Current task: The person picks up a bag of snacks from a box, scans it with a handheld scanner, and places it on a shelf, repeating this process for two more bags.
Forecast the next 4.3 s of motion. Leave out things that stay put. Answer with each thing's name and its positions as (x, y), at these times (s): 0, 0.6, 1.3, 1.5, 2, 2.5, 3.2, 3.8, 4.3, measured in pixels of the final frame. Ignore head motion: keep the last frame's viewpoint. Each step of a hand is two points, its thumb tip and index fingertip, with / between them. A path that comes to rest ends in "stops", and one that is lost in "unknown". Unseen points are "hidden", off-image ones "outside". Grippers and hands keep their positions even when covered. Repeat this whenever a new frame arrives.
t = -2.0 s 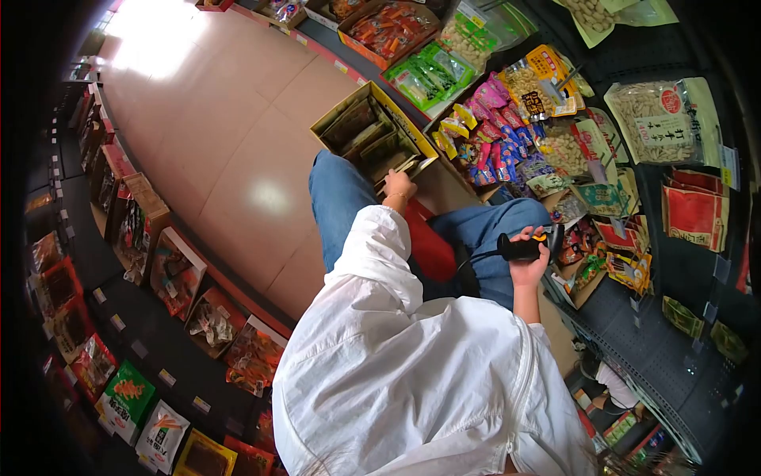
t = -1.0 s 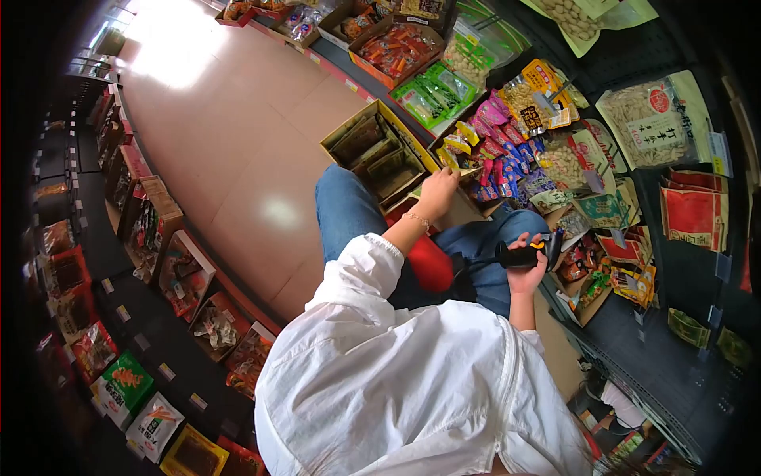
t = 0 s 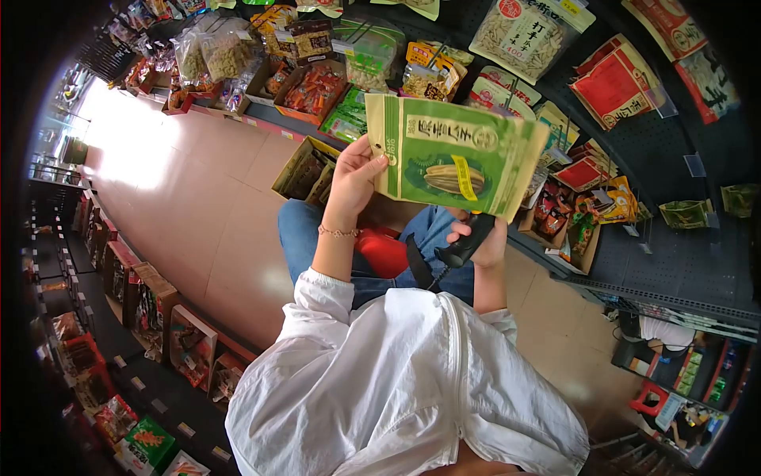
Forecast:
black handheld barcode scanner: (468, 239) (491, 191) (537, 187) (521, 200) (433, 203) (474, 214) (503, 216) (510, 203) (565, 226)
green sunflower seed bag: (454, 157) (400, 197) (459, 128) (393, 86) (367, 80) (378, 86) (375, 89) (514, 104) (577, 196)
left hand: (386, 155)/(388, 131) (362, 134)/(382, 128) (425, 160)/(431, 143) (401, 142)/(401, 121) (342, 138)/(369, 109) (391, 152)/(382, 124) (391, 155)/(383, 125) (453, 193)/(457, 163) (501, 227)/(523, 210)
right hand: (498, 201)/(468, 193) (478, 218)/(462, 192) (519, 183)/(515, 165) (496, 194)/(496, 176) (415, 226)/(411, 201) (442, 236)/(444, 194) (478, 232)/(472, 203) (473, 219)/(516, 171) (548, 243)/(539, 211)

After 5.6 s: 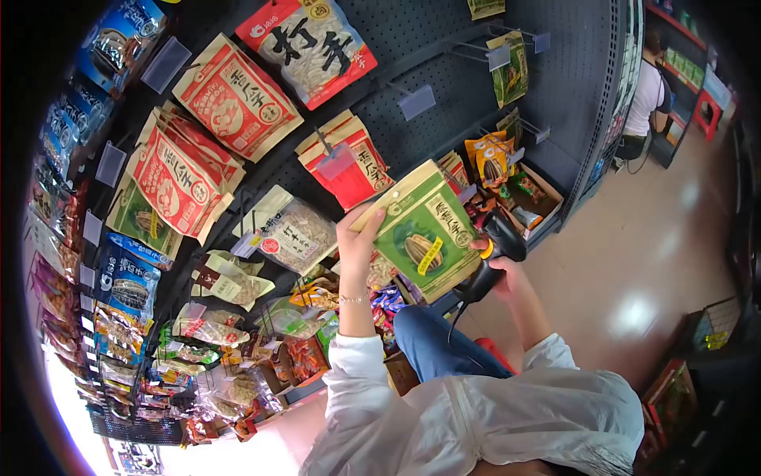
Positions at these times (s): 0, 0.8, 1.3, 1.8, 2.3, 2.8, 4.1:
black handheld barcode scanner: (497, 246) (498, 174) (496, 175) (509, 184) (471, 223) (400, 342) (395, 344)
green sunflower seed bag: (422, 233) (433, 154) (433, 148) (412, 127) (404, 125) stops
left hand: (381, 208)/(380, 202) (404, 115)/(403, 112) (399, 112)/(399, 109) (388, 102)/(379, 101) (435, 236)/(440, 228) (396, 373)/(395, 371) (357, 400)/(353, 402)
right hand: (494, 263)/(476, 239) (490, 180)/(483, 164) (488, 182)/(479, 164) (500, 194)/(492, 176) (467, 238)/(456, 224) (397, 336)/(391, 344) (394, 337)/(388, 342)

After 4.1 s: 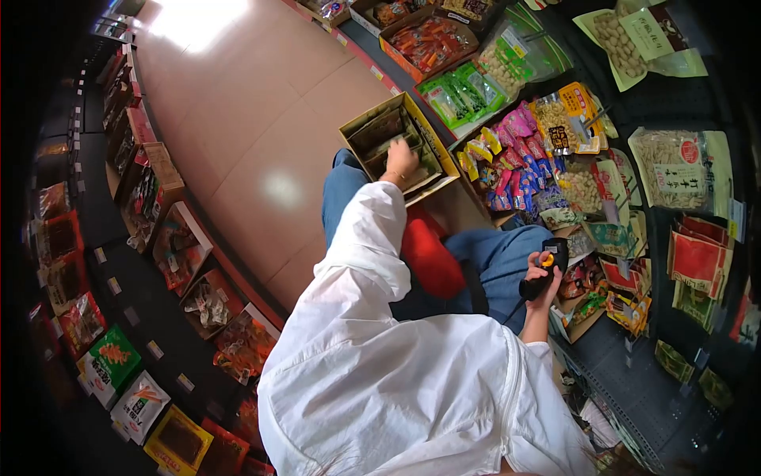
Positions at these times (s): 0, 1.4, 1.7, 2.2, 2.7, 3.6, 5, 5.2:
black handheld barcode scanner: (547, 265) (547, 258) (541, 266) (512, 278) (537, 350) (541, 354) (596, 357) (604, 359)
green sunflower seed bag: hidden (394, 117) (464, 113) (610, 304) (608, 386) (542, 303) (618, 302) (637, 352)
left hand: (412, 154)/(405, 146) (391, 128)/(392, 123) (459, 138)/(466, 118) (606, 244)/(651, 245) (643, 362)/(667, 300) (552, 249)/(601, 203) (625, 258)/(642, 259) (644, 310)/(654, 322)
right hand: (558, 268)/(548, 253) (557, 259)/(547, 246) (556, 262)/(547, 248) (542, 253)/(526, 234) (581, 333)/(571, 297) (515, 377)/(525, 357) (576, 369)/(596, 339) (582, 366)/(604, 350)

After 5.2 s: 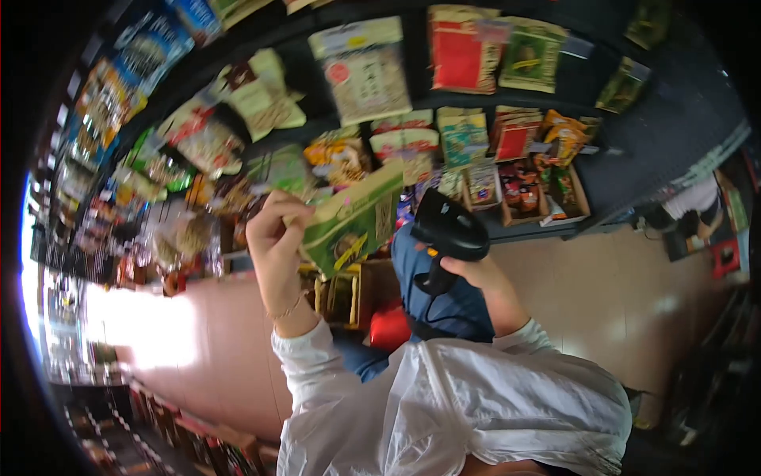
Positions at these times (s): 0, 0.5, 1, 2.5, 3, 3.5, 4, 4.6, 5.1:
black handheld barcode scanner: (447, 232) (534, 199) (604, 187) (584, 183) (469, 219) (436, 243) (374, 292) (321, 360) (323, 381)
green sunflower seed bag: (354, 223) (504, 165) (539, 108) (535, 60) stops
left hand: (303, 222)/(309, 212) (490, 113)/(487, 95) (536, 84)/(536, 80) (515, 105)/(517, 107) (388, 193)/(392, 193) (298, 330)/(294, 335) (308, 323)/(305, 323) (312, 306)/(312, 309) (294, 299)/(293, 303)
right hand: (438, 263)/(430, 232) (527, 218)/(516, 182) (592, 191)/(593, 176) (575, 197)/(571, 180) (472, 215)/(453, 223) (446, 232)/(425, 235) (380, 290)/(363, 296) (343, 378)/(319, 357) (344, 393)/(320, 384)

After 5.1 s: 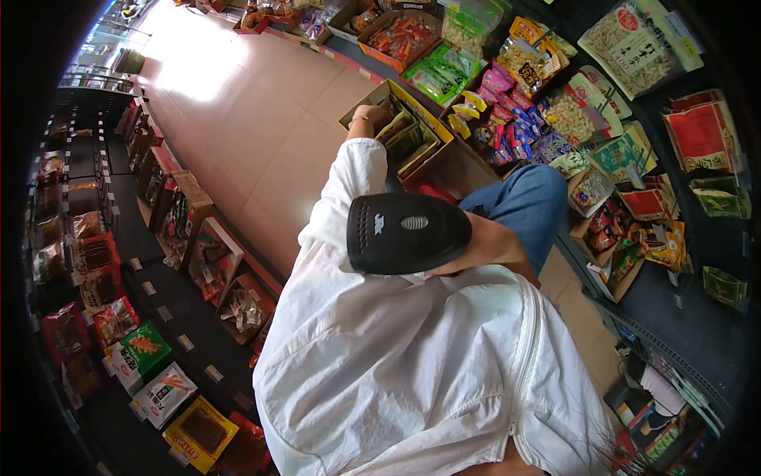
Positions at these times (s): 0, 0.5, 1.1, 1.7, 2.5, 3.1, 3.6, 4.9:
black handheld barcode scanner: (408, 233) (405, 276) (377, 308) (511, 187) (554, 198) (547, 171) (550, 165) (559, 176)
left hand: (380, 111)/(374, 113) (312, 70)/(320, 55) (405, 108)/(403, 106) (430, 168)/(425, 165) (416, 147)/(409, 150) (404, 146)/(396, 145) (406, 141)/(397, 141) (411, 129)/(407, 126)
right hand: (425, 270)/(397, 232) (430, 315)/(389, 275) (446, 288)/(415, 239) (509, 212)/(483, 179) (563, 187)/(551, 186) (553, 161)/(541, 165) (553, 157)/(541, 159) (563, 167)/(550, 169)

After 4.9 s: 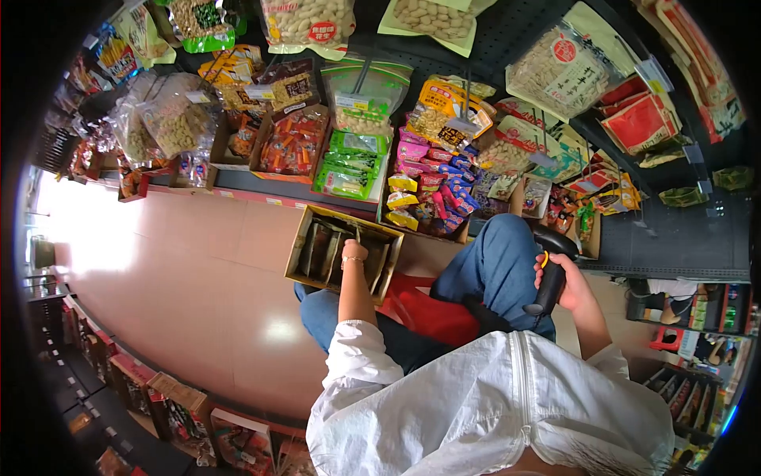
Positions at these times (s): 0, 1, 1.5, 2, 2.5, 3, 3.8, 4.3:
black handheld barcode scanner: (553, 264) (568, 294) (576, 322) (581, 310) (588, 318) (559, 340) (573, 330) (578, 325)
green sunflower seed bag: (356, 242) (536, 300) (509, 336) (520, 269) (489, 266) (494, 277) (510, 267) (510, 260)
left hand: (359, 247)/(352, 245) (503, 267)/(512, 270) (503, 303)/(508, 274) (477, 284)/(493, 252) (493, 303)/(478, 273) (497, 315)/(477, 280) (522, 320)/(498, 283) (518, 324)/(500, 288)
right hand: (554, 254)/(541, 259) (575, 294)/(556, 290) (587, 331)/(560, 314) (587, 320)/(562, 288) (581, 335)/(568, 312) (549, 363)/(548, 354) (562, 350)/(556, 340) (568, 344)/(560, 334)

